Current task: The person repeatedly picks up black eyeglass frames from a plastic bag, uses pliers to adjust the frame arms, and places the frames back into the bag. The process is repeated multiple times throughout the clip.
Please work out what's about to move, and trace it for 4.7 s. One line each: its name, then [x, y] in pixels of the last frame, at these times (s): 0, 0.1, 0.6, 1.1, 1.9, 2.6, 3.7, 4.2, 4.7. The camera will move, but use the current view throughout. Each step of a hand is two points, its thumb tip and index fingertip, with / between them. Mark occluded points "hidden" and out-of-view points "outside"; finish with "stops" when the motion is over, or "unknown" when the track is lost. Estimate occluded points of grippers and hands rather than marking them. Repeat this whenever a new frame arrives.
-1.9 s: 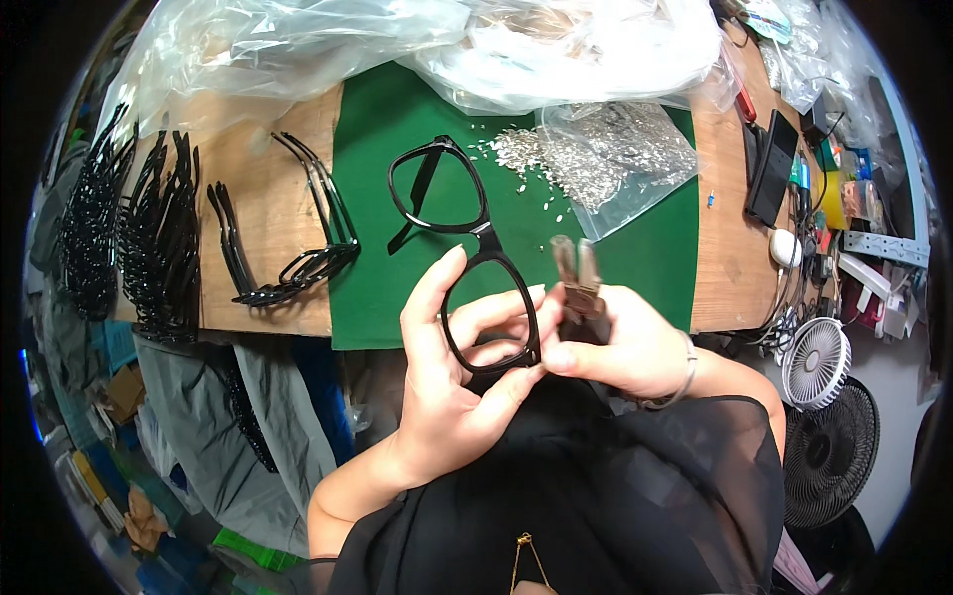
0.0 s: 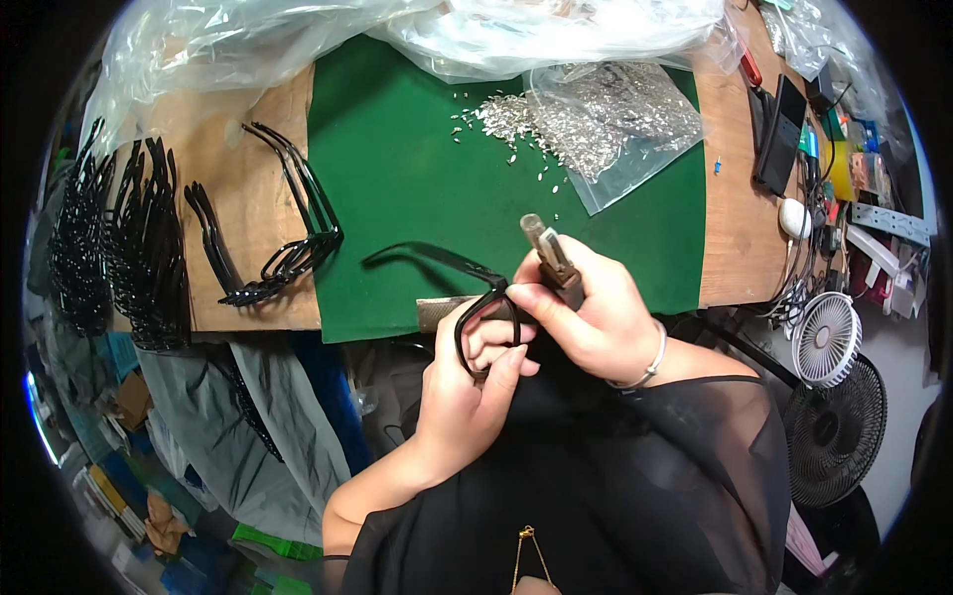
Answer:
metal pliers: [557, 268] [559, 261] [554, 255] [535, 351] [551, 285] [544, 251] [561, 251] [577, 222] [548, 215]
black eyeglass frame: [488, 305] [492, 302] [492, 312] [479, 371] [372, 252] hidden hidden hidden hidden
black eyeglass frame: hidden hidden hidden hidden hidden hidden outside [487, 250] [466, 246]
left hand: [514, 348]/[492, 306] [525, 353]/[497, 296] [519, 376]/[503, 312] [496, 431]/[497, 373] [394, 297]/[387, 256] [463, 82]/[441, 32] outside [510, 362]/[460, 279] [524, 380]/[417, 246]
right hand: [523, 283]/[534, 271] [514, 291]/[522, 284] [506, 298]/[520, 290] [531, 369]/[533, 343] [536, 318]/[548, 284] [524, 277]/[533, 254] [562, 273]/[555, 252] [595, 251]/[589, 207] [558, 231]/[569, 219]

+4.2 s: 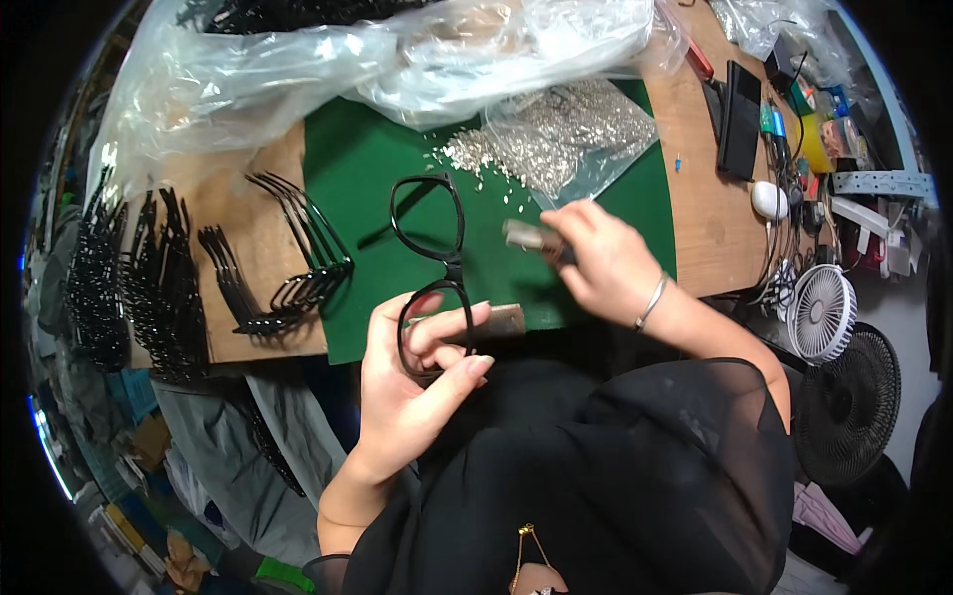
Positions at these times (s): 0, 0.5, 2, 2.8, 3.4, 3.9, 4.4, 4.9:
metal pliers: [542, 239] [520, 238] [532, 343] [514, 242] [530, 337] [551, 238] [543, 254] [520, 252]
black eyeglass frame: [453, 268] [435, 266] [449, 242] [445, 218] [450, 241] [437, 286] [461, 297] [479, 309]
left hand: [481, 361]/[434, 294] [497, 376]/[395, 269] [507, 353]/[413, 247] [501, 325]/[419, 227] [498, 345]/[418, 248] [476, 376]/[406, 291] [484, 347]/[473, 325] [510, 358]/[483, 302]
right hand: [562, 263]/[551, 224] [531, 251]/[539, 238] [535, 376]/[542, 343] [531, 260]/[522, 208] [526, 360]/[531, 339] [546, 260]/[556, 242] [533, 281]/[536, 262] [485, 293]/[490, 288]

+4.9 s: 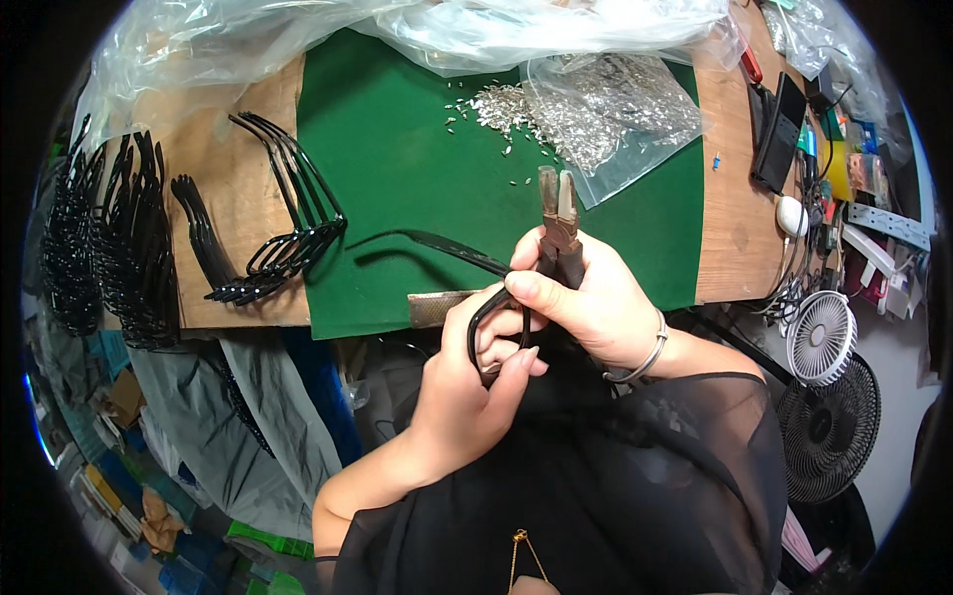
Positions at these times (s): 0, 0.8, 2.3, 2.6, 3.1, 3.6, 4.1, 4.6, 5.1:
metal pliers: [560, 235] [534, 337] [541, 241] [596, 242] [585, 267] [539, 249] [537, 202] [582, 271] [574, 245]
stack of black eyeglass frames: [283, 260] [283, 260] [127, 210] [146, 207] stops
black eyeglass frame: [499, 295] [491, 358] hidden hidden hidden hidden hidden hidden hidden
black eyeglass frame: hidden hidden hidden hidden hidden [262, 47] [395, 217] [451, 191] [454, 188]
left hand: [526, 352]/[502, 284] [498, 401]/[502, 359] [122, 230]/[127, 216] [161, 227]/[176, 180] outside [207, 219]/[244, 114] [459, 333]/[387, 246] [524, 313]/[411, 208] [530, 307]/[420, 211]
right hand: [514, 281]/[516, 271] [530, 347]/[539, 320] [533, 272]/[537, 253] [572, 270]/[584, 258] [580, 286]/[582, 268] [574, 256]/[554, 196] [557, 219]/[559, 199] [525, 306]/[535, 285] [523, 297]/[519, 272]

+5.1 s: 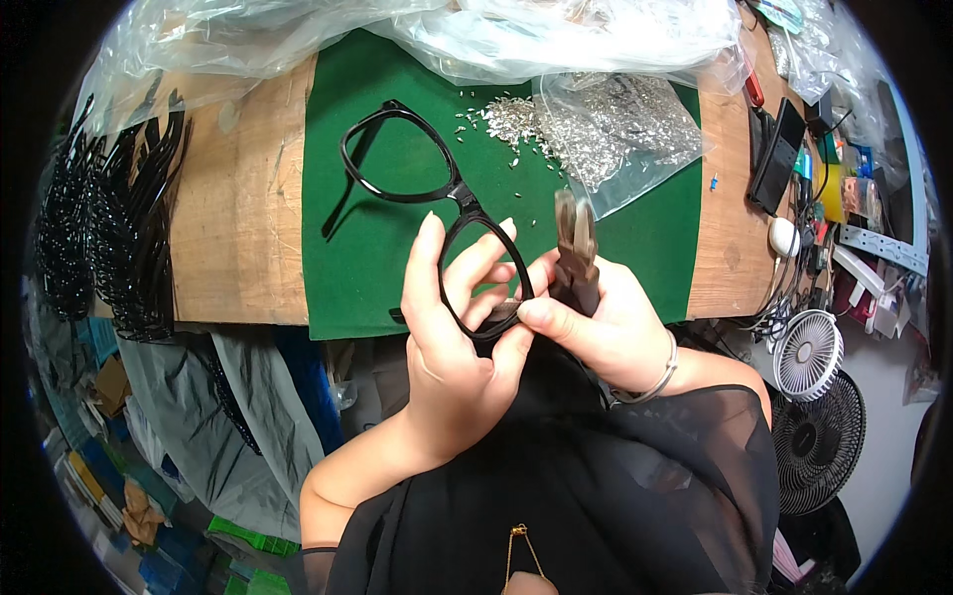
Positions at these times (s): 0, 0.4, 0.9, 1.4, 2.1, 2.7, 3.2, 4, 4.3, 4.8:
metal pliers: [578, 260] [568, 264] [540, 343] [551, 305] [567, 228] [587, 248] [553, 271] [553, 265] [533, 357] [523, 348]
black eyeglass frame: [465, 199] [455, 208] [467, 216] [470, 211] [507, 290] [453, 337] [482, 338] [478, 346] [461, 384] [485, 383]
left hand: [531, 318]/[432, 220] [528, 323]/[421, 226] [510, 356]/[415, 225] [489, 348]/[405, 224] [482, 353]/[477, 351] [485, 388]/[439, 316] [513, 385]/[474, 323] [513, 406]/[487, 327] [483, 442]/[479, 377] [475, 409]/[482, 377]
right hand: [527, 308]/[523, 283] [518, 320]/[518, 305] [543, 380]/[544, 341] [554, 338]/[567, 307] [547, 267]/[553, 250] [528, 285]/[537, 282] [493, 322]/[500, 304] [497, 335]/[505, 309] [526, 376]/[517, 348] [513, 352]/[529, 329]

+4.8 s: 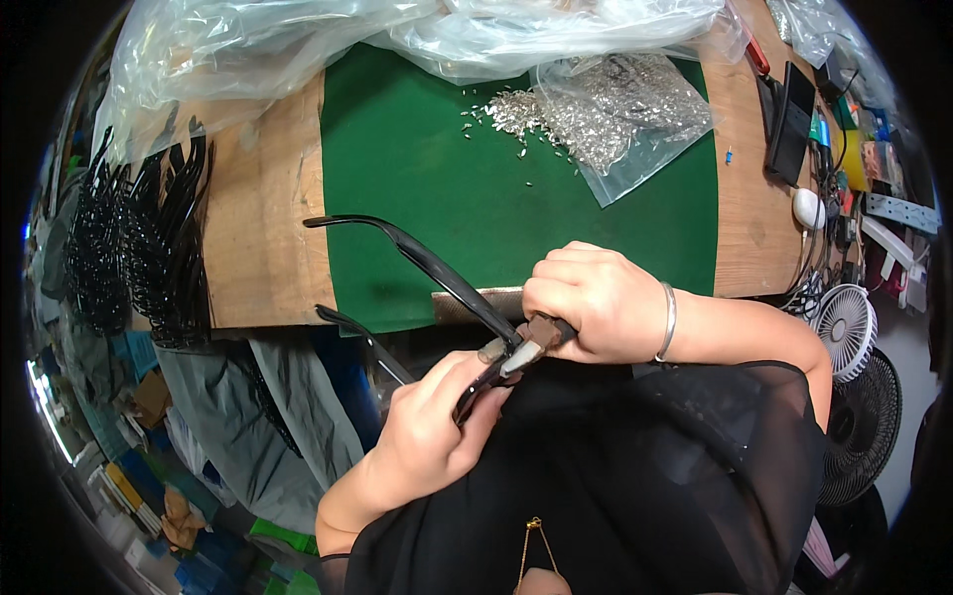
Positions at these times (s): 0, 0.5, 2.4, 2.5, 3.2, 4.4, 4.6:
metal pliers: [541, 333] [499, 190] [550, 254] [560, 250] [522, 184] [602, 250] [599, 246]
black eyeglass frame: [496, 364] [322, 241] [314, 262] stops
black eyeglass frame: hidden hidden outside outside [418, 233] [517, 188] [518, 187]
black eyeglass frame: hidden hidden outside outside [580, 16] stops
left hand: [495, 395]/[499, 362] [331, 258]/[337, 226] outside outside [488, 365]/[381, 250] [569, 322]/[471, 208] [568, 326]/[475, 207]
right hand: [532, 337]/[544, 313] [523, 203]/[514, 146] [578, 263]/[565, 211] [583, 264]/[573, 214] [541, 205]/[548, 189] [561, 320]/[561, 306] [561, 320]/[559, 304]

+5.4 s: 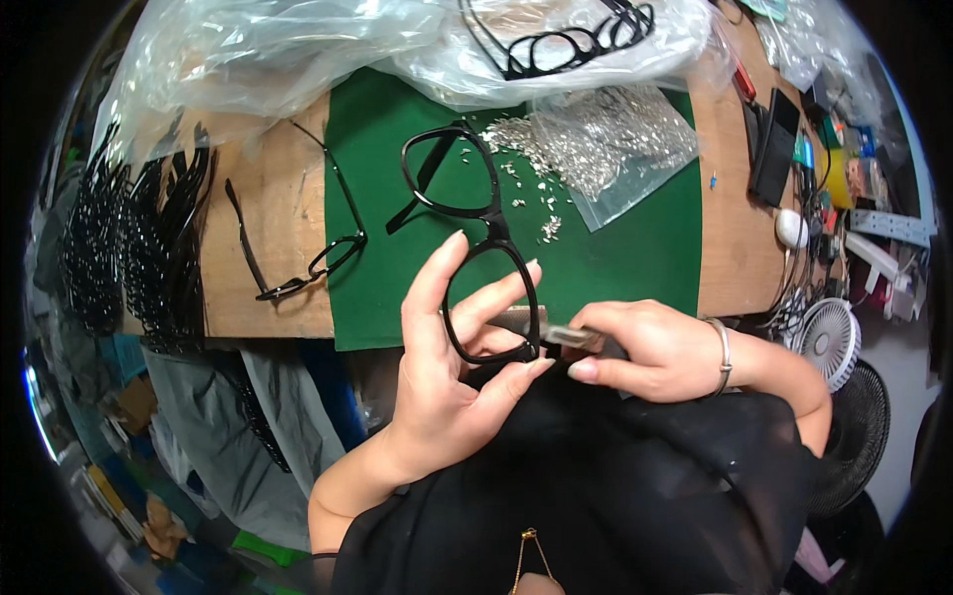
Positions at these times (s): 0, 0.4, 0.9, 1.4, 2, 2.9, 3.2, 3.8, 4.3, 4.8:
metal pliers: [584, 341] [552, 342] [549, 296] [516, 241] [575, 249] [550, 351] [566, 294] [554, 286] [569, 262] [534, 246]
black eyeglass frame: [496, 226] [490, 229] [433, 295] [467, 297] [517, 310] [508, 379] [439, 304] hidden hidden [339, 263]
black eyeglass frame: [618, 30] [618, 30] [618, 30] [618, 30] [618, 30] [618, 30] [618, 30] [618, 30] [607, 39] [480, 226]
left hand: [536, 365]/[453, 239] [535, 357]/[460, 236] [491, 406]/[396, 292] [490, 363]/[488, 349] [540, 359]/[515, 301] [507, 405]/[513, 365] [450, 344]/[446, 308] [419, 179]/[404, 122] outside [513, 342]/[398, 234]
right hand: [578, 371]/[576, 343] [561, 361]/[580, 336] [562, 307]/[557, 244] [544, 253]/[546, 237] [529, 292]/[537, 283] [547, 356]/[551, 326] [551, 320]/[555, 287] [562, 303]/[560, 271] [576, 279]/[574, 252] [559, 259]/[557, 239]

